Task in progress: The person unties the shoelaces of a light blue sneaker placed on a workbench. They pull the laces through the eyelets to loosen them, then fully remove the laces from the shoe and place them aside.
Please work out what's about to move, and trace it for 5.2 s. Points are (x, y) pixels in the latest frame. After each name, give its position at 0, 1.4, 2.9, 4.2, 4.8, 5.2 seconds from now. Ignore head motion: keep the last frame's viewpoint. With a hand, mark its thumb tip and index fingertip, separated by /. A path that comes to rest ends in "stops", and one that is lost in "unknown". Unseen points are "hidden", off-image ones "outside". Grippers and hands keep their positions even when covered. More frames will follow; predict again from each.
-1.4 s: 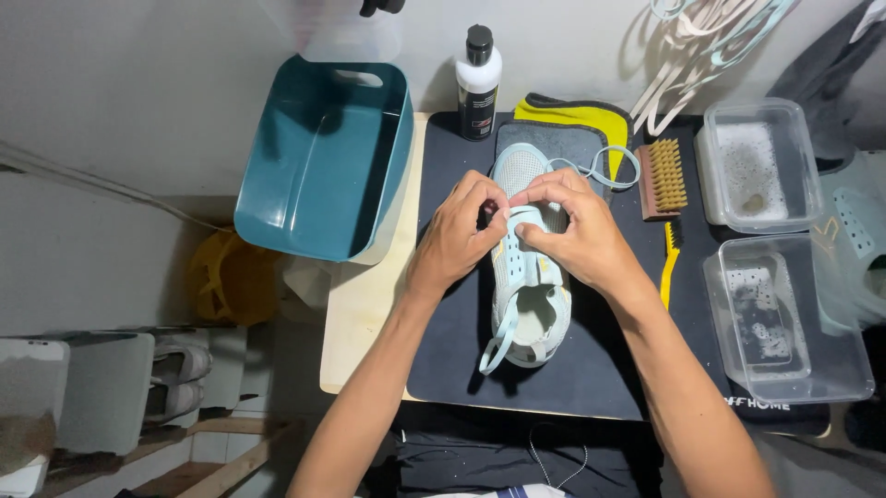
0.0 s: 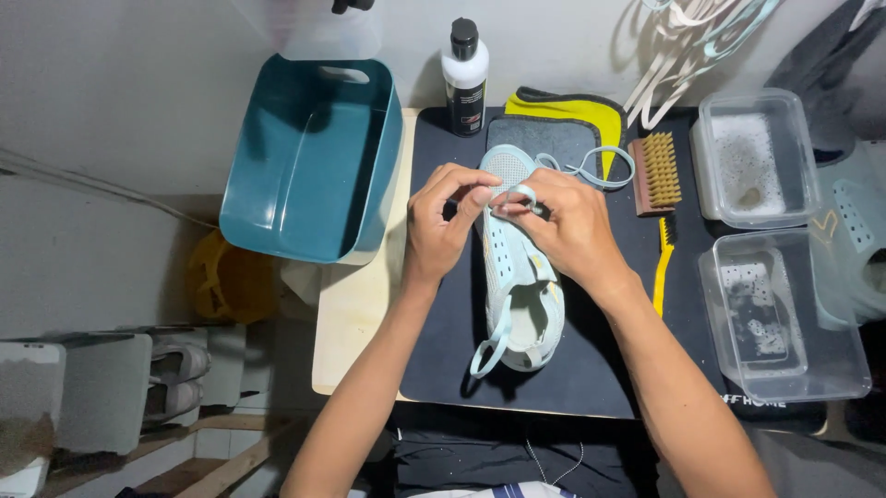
light blue shoelace: (526, 198) (518, 176) (509, 188) (483, 241) stops
left hand: (487, 184)/(498, 185) (507, 211)/(497, 205) (499, 204)/(491, 209) (543, 294)/(466, 194) (502, 297)/(489, 237) (508, 300)/(512, 277)
right hand: (498, 216)/(504, 212) (524, 178)/(530, 180) (504, 237)/(506, 220) (534, 320)/(548, 226) (548, 326)/(543, 312) (523, 299)/(539, 293)

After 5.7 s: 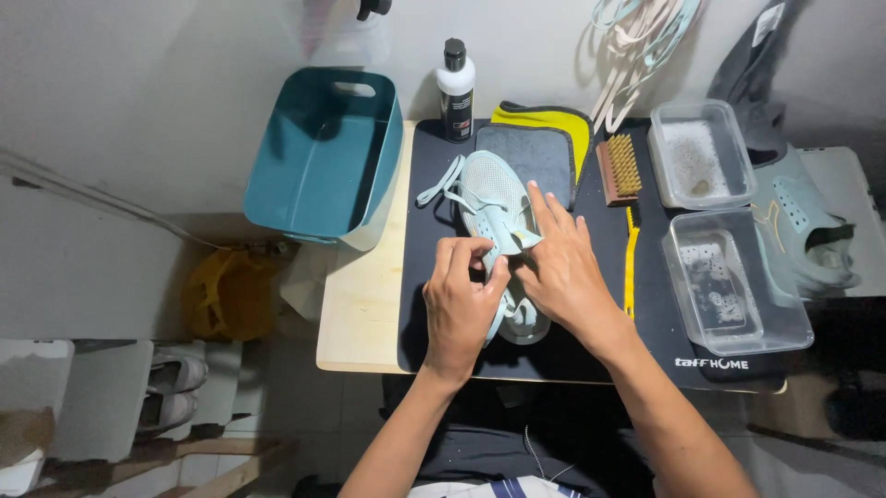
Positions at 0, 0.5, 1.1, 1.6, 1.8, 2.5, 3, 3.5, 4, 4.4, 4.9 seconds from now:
light blue sneaker: (503, 241) (503, 241) (508, 246) (510, 248) (507, 251) (504, 249) (503, 253) (501, 256) (504, 256) (517, 257) (519, 262)
light blue shoelace: (464, 198) (464, 198) (464, 198) (464, 198) (464, 198) (464, 198) (464, 198) (470, 217) (468, 216) (487, 210) (486, 215)
left hand: (501, 260)/(488, 246) (500, 263)/(477, 230) (483, 264)/(476, 243) (485, 271)/(480, 249) (483, 277)/(473, 258) (496, 292)/(503, 279) (508, 293)/(487, 293) (521, 310)/(481, 322) (545, 314)/(486, 307) (535, 302)/(514, 319) (519, 295)/(514, 310)
right hand: (518, 265)/(529, 269) (505, 262)/(499, 231) (506, 280)/(503, 273) (514, 291)/(513, 287) (523, 307)/(505, 303) (528, 289)/(516, 293) (537, 290)/(534, 297) (538, 289)/(527, 269) (526, 308)/(524, 321) (543, 315)/(521, 322) (557, 313)/(524, 313)

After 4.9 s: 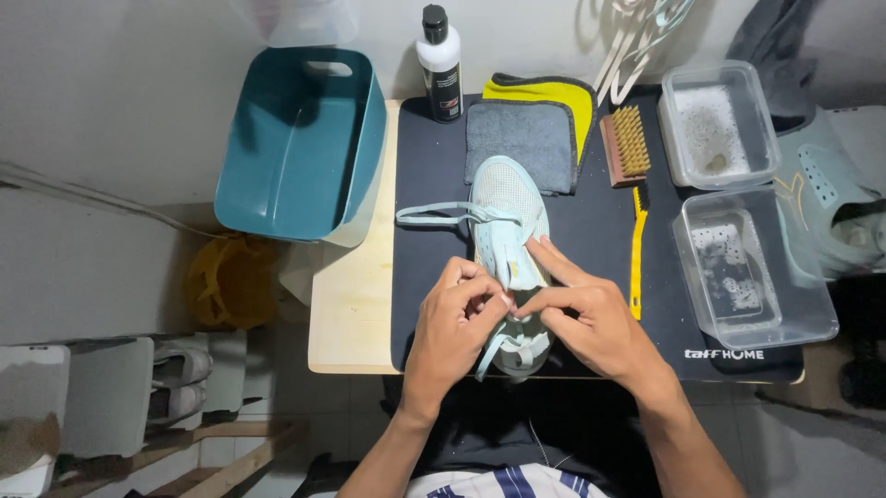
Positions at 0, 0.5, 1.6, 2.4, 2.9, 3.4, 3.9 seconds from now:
light blue sneaker: (511, 260) (509, 265) (506, 264) (512, 276) (510, 269) (511, 259) (477, 244)
light blue shoelace: (471, 213) (473, 239) (461, 238) (417, 192) (458, 140) (474, 159) (476, 149)
left hand: (511, 297)/(506, 313) (506, 340)/(490, 348) (475, 275)/(480, 267) (386, 180)/(388, 178) (448, 122)/(448, 119) (473, 220)/(464, 208) (472, 174)/(455, 176)
right hand: (553, 313)/(518, 315) (561, 293)/(534, 279) (531, 303)/(513, 278) (475, 263)/(466, 227) (466, 197)/(483, 206) (484, 168)/(487, 179) (475, 203)/(472, 182)

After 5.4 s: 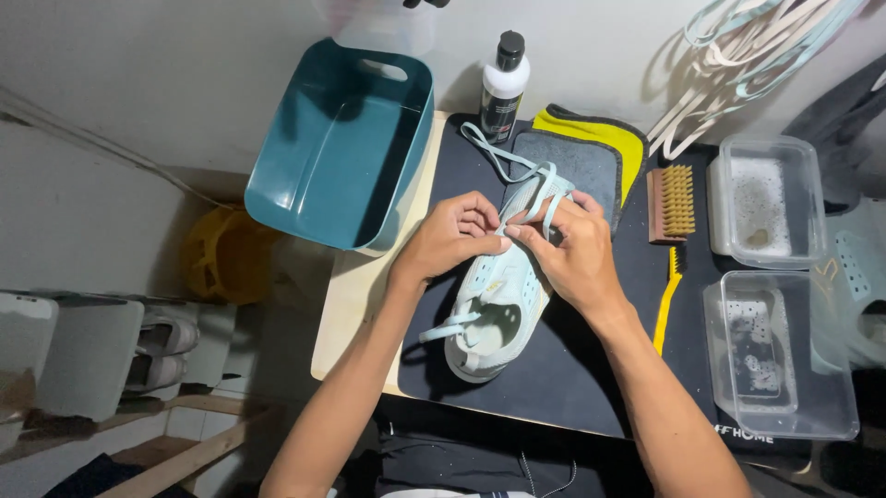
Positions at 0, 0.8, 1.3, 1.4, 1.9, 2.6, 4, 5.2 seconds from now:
light blue sneaker: (504, 281) (501, 281) (505, 279) (505, 279) (509, 278) (511, 277) (546, 307) (546, 304)
light blue shoelace: (526, 180) (523, 182) (540, 170) (543, 170) (547, 170) (585, 167) (581, 194) (581, 194)
left hand: (507, 248)/(496, 223) (498, 231)/(490, 241) (499, 229)/(489, 242) (500, 229)/(489, 242) (506, 235)/(511, 228) (502, 234)/(515, 227) (512, 221)/(489, 227) (518, 248)/(517, 245)
right hand: (508, 229)/(512, 224) (508, 229)/(512, 229) (531, 215)/(531, 218) (544, 208)/(544, 208) (563, 194)/(571, 231) (609, 183)/(603, 153) (621, 331)/(607, 315) (562, 353)/(539, 309)

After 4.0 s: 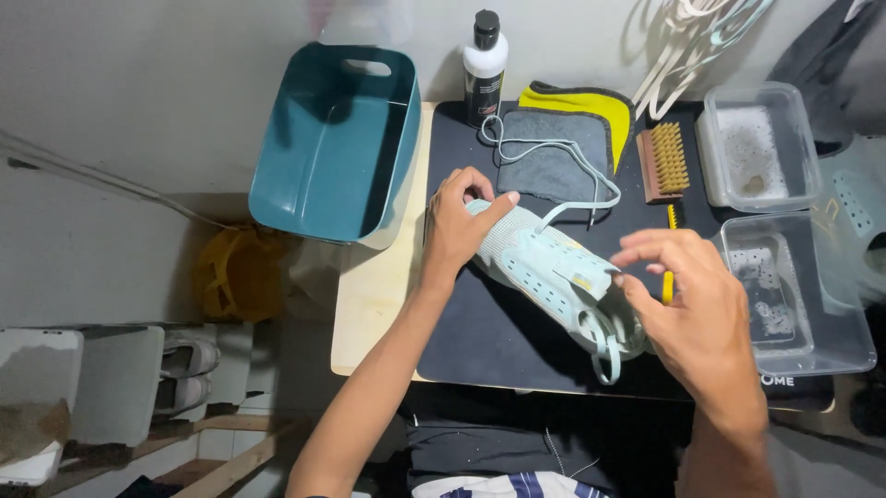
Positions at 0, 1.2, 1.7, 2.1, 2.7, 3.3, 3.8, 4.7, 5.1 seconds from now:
light blue shoelace: (570, 159) (570, 159) (573, 157) (553, 152) (559, 155) (630, 345) (619, 326) (641, 364) (627, 333)
left hand: (510, 195)/(489, 204) (519, 220)/(518, 218) (522, 229)/(519, 222) stops
right hand: (630, 283)/(614, 269) (576, 320)/(548, 281) (577, 323)/(546, 276) (582, 325)/(566, 307) (588, 314)/(598, 318) (774, 448)/(758, 458) (640, 317)/(641, 325) (799, 436)/(807, 464) (623, 330)/(619, 324)

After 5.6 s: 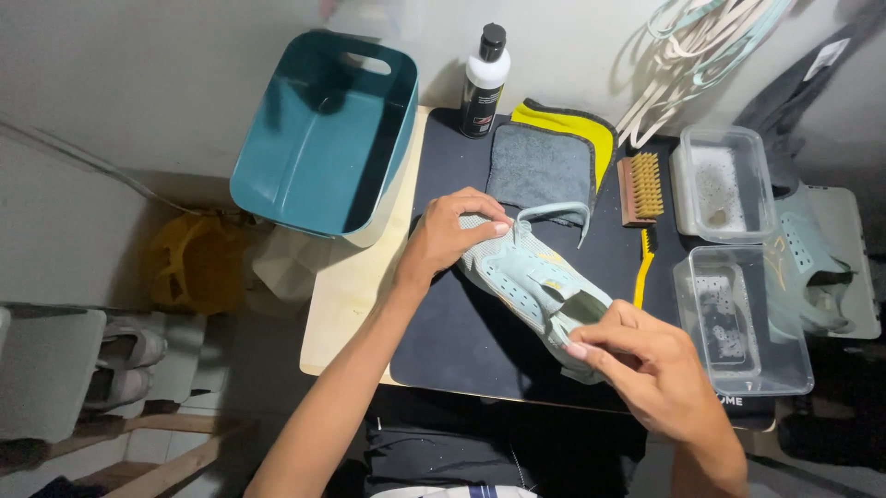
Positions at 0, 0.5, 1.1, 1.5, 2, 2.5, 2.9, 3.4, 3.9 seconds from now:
light blue shoelace: (574, 339) (631, 383) (574, 341) (613, 357) (736, 389) (664, 353) (648, 346) (519, 287) (613, 118)
left hand: (503, 229)/(506, 225) (503, 227)/(505, 225) (502, 226)/(503, 224) (501, 223)/(504, 222) (502, 223)/(505, 221) (597, 411)/(536, 375) (542, 376)/(538, 375) (515, 197)/(499, 183) (499, 95)/(498, 94)
right hand: (577, 356)/(566, 348) (723, 389)/(718, 399) (563, 330)/(564, 326) (640, 364)/(627, 381) (749, 360)/(742, 382) (772, 331)/(766, 368) (763, 332)/(742, 345) (681, 209)/(674, 173) (732, 161)/(685, 209)

